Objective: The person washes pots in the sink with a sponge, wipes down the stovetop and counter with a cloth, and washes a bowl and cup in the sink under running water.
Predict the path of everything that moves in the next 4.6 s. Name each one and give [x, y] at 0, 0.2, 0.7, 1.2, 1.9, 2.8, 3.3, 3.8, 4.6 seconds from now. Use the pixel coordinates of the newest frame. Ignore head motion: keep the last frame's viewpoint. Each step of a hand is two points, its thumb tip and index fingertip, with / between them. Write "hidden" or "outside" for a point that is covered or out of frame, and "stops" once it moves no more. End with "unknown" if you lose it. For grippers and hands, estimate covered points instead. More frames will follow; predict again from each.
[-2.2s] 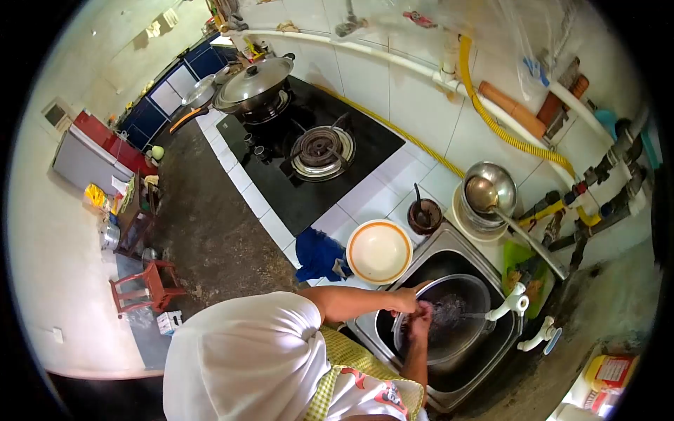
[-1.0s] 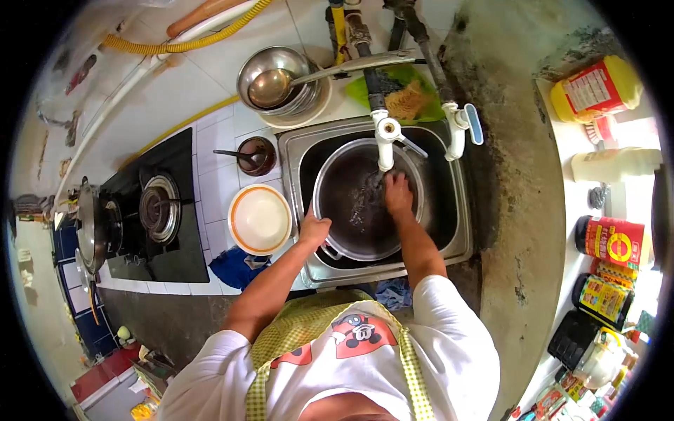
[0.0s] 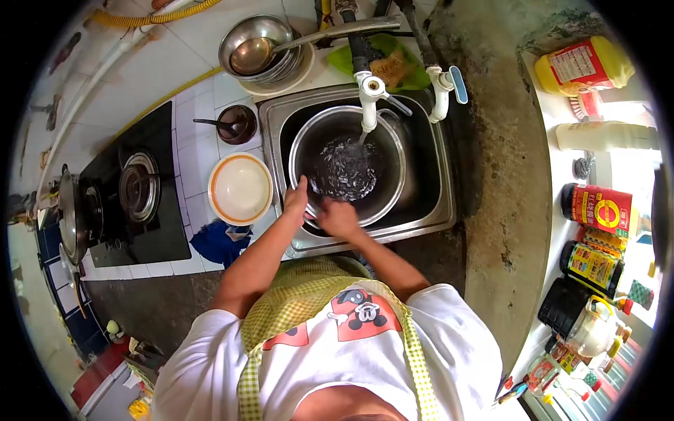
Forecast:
large two-handled metal pot: [348, 167] [347, 169] [349, 169] [395, 172] [397, 168] [363, 145] [326, 155] [294, 155] [344, 177]
tan scrubbing sponge: hidden hidden [392, 135] [451, 155] [457, 160] [418, 181] [365, 168] [378, 175] [400, 187]
left hand: [307, 176]/[303, 188] [313, 195]/[303, 192] [310, 195]/[304, 180] [347, 169]/[340, 166] [336, 157]/[338, 158] [301, 153]/[302, 141] [301, 192]/[285, 153] [364, 245]/[344, 192] [306, 206]/[286, 162]
right hand: [330, 216]/[333, 210] [343, 216]/[342, 211] [393, 120]/[399, 119] [464, 133]/[470, 133] [470, 143]/[475, 140] [432, 173]/[436, 168] [376, 158]/[375, 154] [325, 171]/[317, 175] [409, 175]/[404, 175]

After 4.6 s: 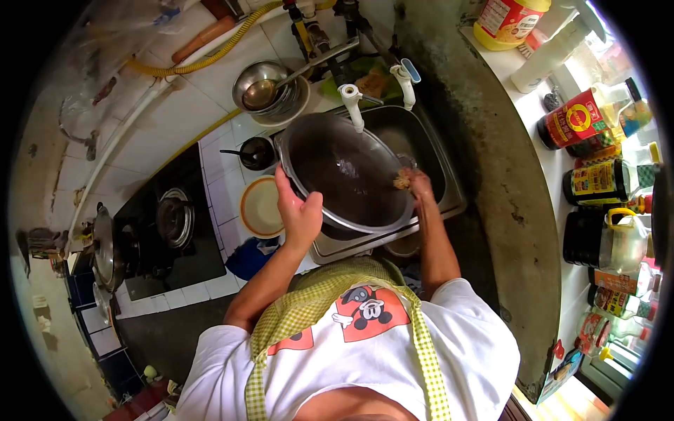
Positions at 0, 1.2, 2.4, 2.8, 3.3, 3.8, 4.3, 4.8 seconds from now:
large two-handled metal pot: [345, 174] [359, 196] [370, 180] [365, 170] [361, 183] [361, 165] [348, 168] [368, 184]
tan scrubbing sponge: [402, 181] [363, 151] hidden hidden hidden hidden hidden hidden
left hand: [313, 190]/[292, 159] [362, 157]/[355, 165] [359, 152]/[344, 164] [362, 137]/[347, 151] [376, 159]/[366, 158] [335, 152]/[327, 152] [342, 134]/[335, 145] [374, 180]/[356, 181]
right hand: [407, 168]/[403, 170] [373, 157]/[372, 152] [412, 142]/[412, 137] [401, 129]/[406, 127] [393, 137]/[402, 145] [400, 130]/[413, 137] [361, 147]/[354, 142] [412, 160]/[411, 173]

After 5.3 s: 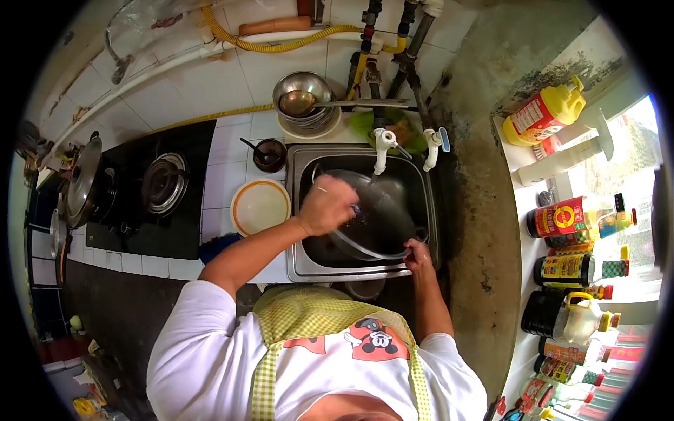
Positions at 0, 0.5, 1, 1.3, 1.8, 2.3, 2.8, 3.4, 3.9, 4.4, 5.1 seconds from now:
large two-handled metal pot: [371, 218] [383, 224] [416, 223] [391, 220] [330, 208] [317, 195] [312, 173] [334, 184] [328, 185] [332, 165] [176, 133]
left hand: [347, 216]/[344, 204] [328, 205]/[330, 204] [371, 192]/[373, 196] [347, 170]/[345, 175] [338, 174]/[338, 176] [372, 232]/[341, 234] [371, 294]/[356, 290] [380, 327]/[365, 319] [375, 325]/[359, 318] [343, 270]/[322, 262] [107, 131]/[117, 140]
right hand: [405, 243]/[404, 240] [431, 237]/[435, 218] [446, 255]/[461, 231] [442, 251]/[444, 245] [367, 227]/[352, 233] [337, 203]/[318, 203] [337, 185]/[311, 176] [344, 180]/[322, 168] [344, 182]/[323, 169] [352, 195]/[335, 181] [361, 214]/[363, 212]

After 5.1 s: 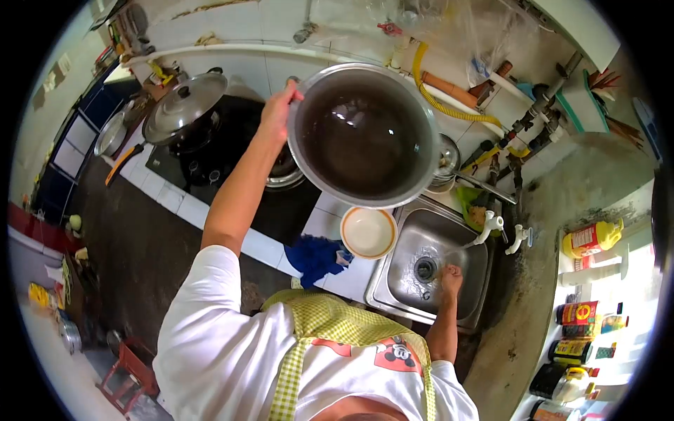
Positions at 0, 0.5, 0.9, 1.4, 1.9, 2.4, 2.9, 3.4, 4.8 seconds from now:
large two-handled metal pot: [362, 135] [340, 115] [337, 122] stops
white bowl with orange rim: [369, 232] [369, 232] [369, 232] [369, 232] [369, 232] [368, 231] [367, 234] [367, 233] [449, 260]
tan scrubbing sponge: hidden hidden hidden [423, 269] [428, 266] [395, 259] [386, 261] [407, 267] hidden
left hand: [292, 82]/[298, 99] [283, 78]/[288, 90] [291, 82]/[294, 93] [296, 87]/[291, 88] [296, 92]/[288, 92] [335, 249]/[333, 244] [343, 235]/[331, 225] [339, 259]/[332, 236] [443, 241]/[440, 247]
right hand: [441, 268]/[443, 268] [431, 267]/[431, 269] [436, 270]/[435, 272] [434, 262]/[432, 262] [437, 257]/[432, 256] [394, 239]/[394, 246] [382, 245]/[382, 242] [410, 245]/[403, 253] [442, 255]/[443, 251]

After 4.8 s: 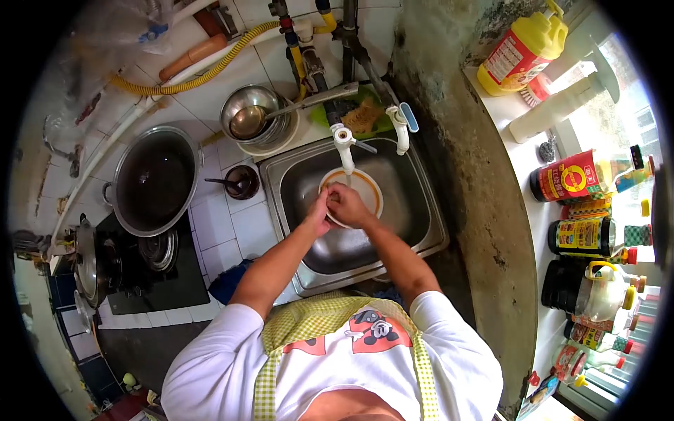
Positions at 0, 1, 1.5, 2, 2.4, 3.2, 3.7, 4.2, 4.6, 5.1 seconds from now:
white bowl with orange rim: [353, 196] [335, 186] [340, 184] [340, 197] [337, 197] [337, 200] [340, 195] [340, 204] [354, 204] [356, 204]
left hand: [325, 187]/[333, 190] [314, 188]/[315, 184] [307, 182]/[321, 180] [324, 195]/[334, 198] [321, 197]/[331, 198] [318, 198]/[327, 200] [325, 202]/[332, 199] [319, 208]/[329, 204] [359, 229]/[353, 215] [355, 221]/[354, 217]
right hand: [335, 202]/[333, 196] [331, 197]/[327, 193] [315, 224]/[306, 210] [338, 229]/[334, 223] [338, 229]/[337, 223] [350, 226]/[346, 224] [336, 223]/[333, 218] [378, 191]/[371, 181] [374, 188]/[366, 191] [350, 173]/[348, 177]

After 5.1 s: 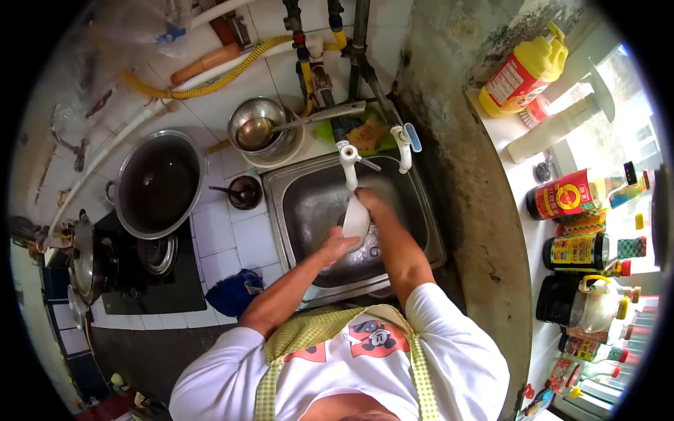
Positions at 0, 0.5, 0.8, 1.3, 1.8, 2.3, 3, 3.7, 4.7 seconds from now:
white bowl with orange rim: [356, 220] [330, 210] [339, 226] [347, 228] [338, 223] [349, 227] [344, 227] [347, 228] [344, 217]
left hand: [356, 236]/[354, 232] [317, 197]/[343, 199] [312, 216]/[338, 210] [323, 204]/[340, 207] [311, 213]/[333, 207] [322, 210]/[343, 209] [327, 204]/[341, 206] [345, 217]/[347, 217] [317, 209]/[333, 211]
right hand: [351, 189]/[349, 193] [332, 218]/[328, 205] [356, 235]/[355, 222] [348, 189]/[348, 194] [357, 228]/[359, 213] [375, 220]/[368, 218] [347, 209]/[347, 206] [360, 205]/[359, 202] [331, 245]/[333, 238]

